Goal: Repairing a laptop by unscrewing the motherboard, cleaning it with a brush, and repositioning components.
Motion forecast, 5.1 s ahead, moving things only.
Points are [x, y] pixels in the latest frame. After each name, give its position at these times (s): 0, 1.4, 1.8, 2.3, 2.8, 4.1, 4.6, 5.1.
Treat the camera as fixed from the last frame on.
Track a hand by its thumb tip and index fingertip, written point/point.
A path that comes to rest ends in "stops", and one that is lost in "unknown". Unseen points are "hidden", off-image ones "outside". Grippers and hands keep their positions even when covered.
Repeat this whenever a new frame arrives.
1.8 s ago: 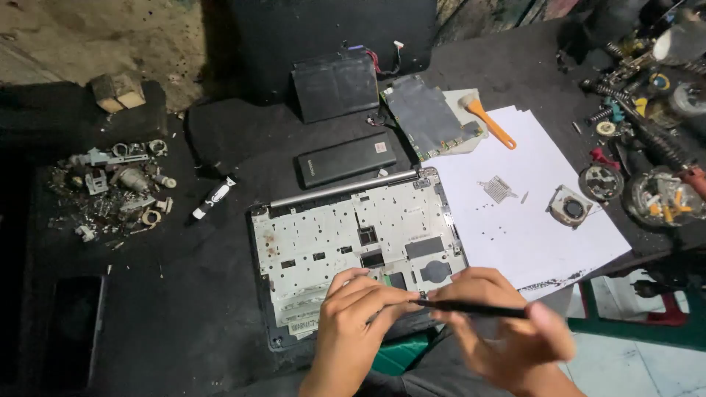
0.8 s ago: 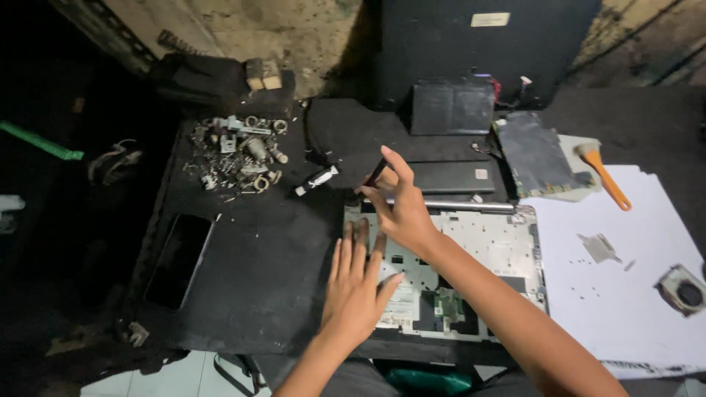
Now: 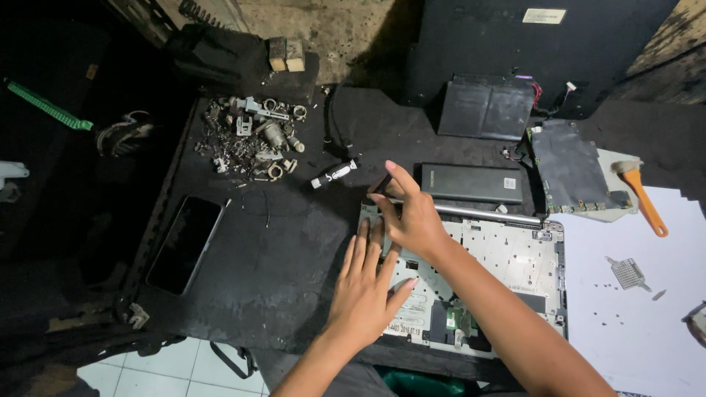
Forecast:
black precision screwdriver: [382, 185] [376, 186] [381, 193] [377, 193] [373, 193] outside outside outside
right hand: [379, 198]/[390, 160] [376, 202]/[380, 166] [367, 200]/[375, 172] [372, 201]/[376, 172] [385, 209]/[371, 179] [665, 272]/outside outside outside

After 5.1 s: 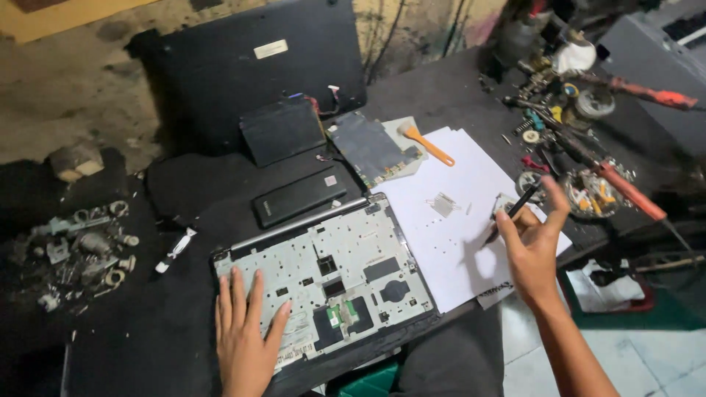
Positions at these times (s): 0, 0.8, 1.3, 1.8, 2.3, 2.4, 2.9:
black precision screwdriver: [513, 212] [407, 133] [443, 154] [474, 175] [454, 189] [451, 191] [419, 213]
small orange-handled brush: [427, 144] [427, 144] [427, 144] [427, 144] [412, 140] [414, 153] [238, 334]
left hand: [289, 308]/[259, 269] [288, 306]/[258, 269] [290, 308]/[260, 269] [288, 307]/[258, 270] [206, 342]/[186, 318] [189, 374]/[178, 354] outside
right hand: [500, 214]/[542, 178] [376, 169]/[408, 154] [443, 175]/[438, 174] [468, 170]/[478, 166] [424, 148]/[439, 146] [408, 157]/[418, 155] [232, 312]/[244, 327]

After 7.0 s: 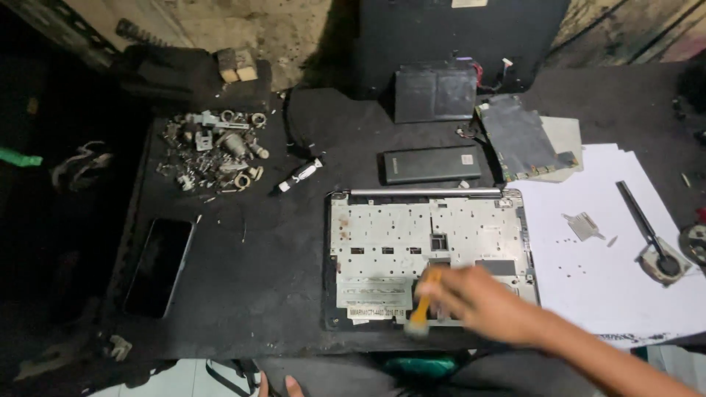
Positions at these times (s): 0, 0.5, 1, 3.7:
small orange-handled brush: [425, 302] [370, 286] [335, 223] [418, 292]
right hand: [422, 291]/[427, 310] [390, 311]/[382, 313] [344, 224]/[349, 233] [437, 302]/[427, 304]

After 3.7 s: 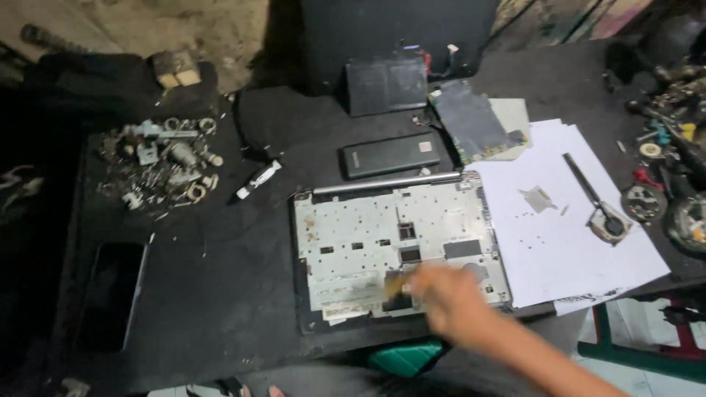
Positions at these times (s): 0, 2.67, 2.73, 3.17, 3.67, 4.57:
small orange-handled brush: [397, 286] [585, 122] stops
green motherboard with black backing: [472, 121] [503, 114] [504, 115] [449, 212] [462, 208] [456, 211]
right hand: [417, 292]/[407, 295] [522, 130]/[524, 126] [525, 143]/[526, 135] [498, 237]/[473, 229] [485, 233]/[481, 237] [482, 232]/[485, 212]

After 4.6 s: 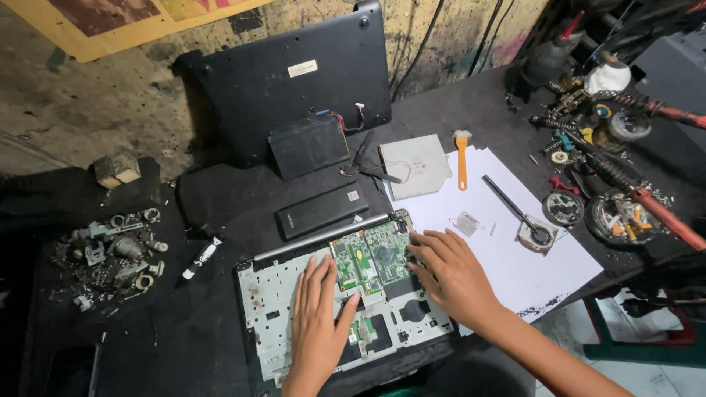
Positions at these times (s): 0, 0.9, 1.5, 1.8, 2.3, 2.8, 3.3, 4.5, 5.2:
left hand: [358, 297]/[335, 260] [354, 292]/[340, 260] [385, 213]/[383, 213] [386, 215]/[384, 216] [389, 215]/[374, 219] [385, 215]/[372, 223] [383, 206]/[375, 222] [375, 217]/[376, 219] [366, 232]/[384, 225]
right hand: [409, 269]/[408, 250] [399, 221]/[398, 219] [417, 246]/[398, 227] [416, 247]/[396, 226] [414, 247]/[395, 227] [415, 245]/[394, 223] stops

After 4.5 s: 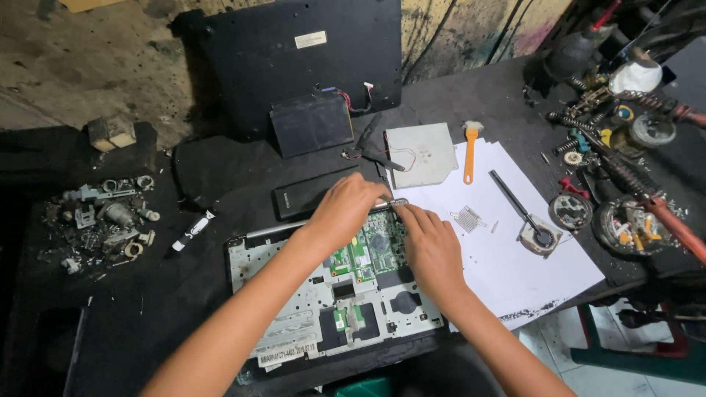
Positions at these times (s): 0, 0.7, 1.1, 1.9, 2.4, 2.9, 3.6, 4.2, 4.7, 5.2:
black precision screwdriver: [515, 201] [515, 201] [515, 201] [515, 201] [519, 194] [520, 260] [514, 259] [515, 258] [507, 243] [388, 237]
left hand: [376, 202]/[377, 205] [366, 218]/[384, 212] [408, 250]/[423, 231] unknown
right hand: [413, 234]/[398, 209] [411, 231]/[396, 214] [453, 197]/[446, 173] [533, 178]/[540, 192] [517, 196]/[529, 203] [516, 261]/[563, 239] [513, 259]/[560, 236] [511, 259]/[558, 237] [504, 245]/[556, 223] [382, 241]/[421, 209]

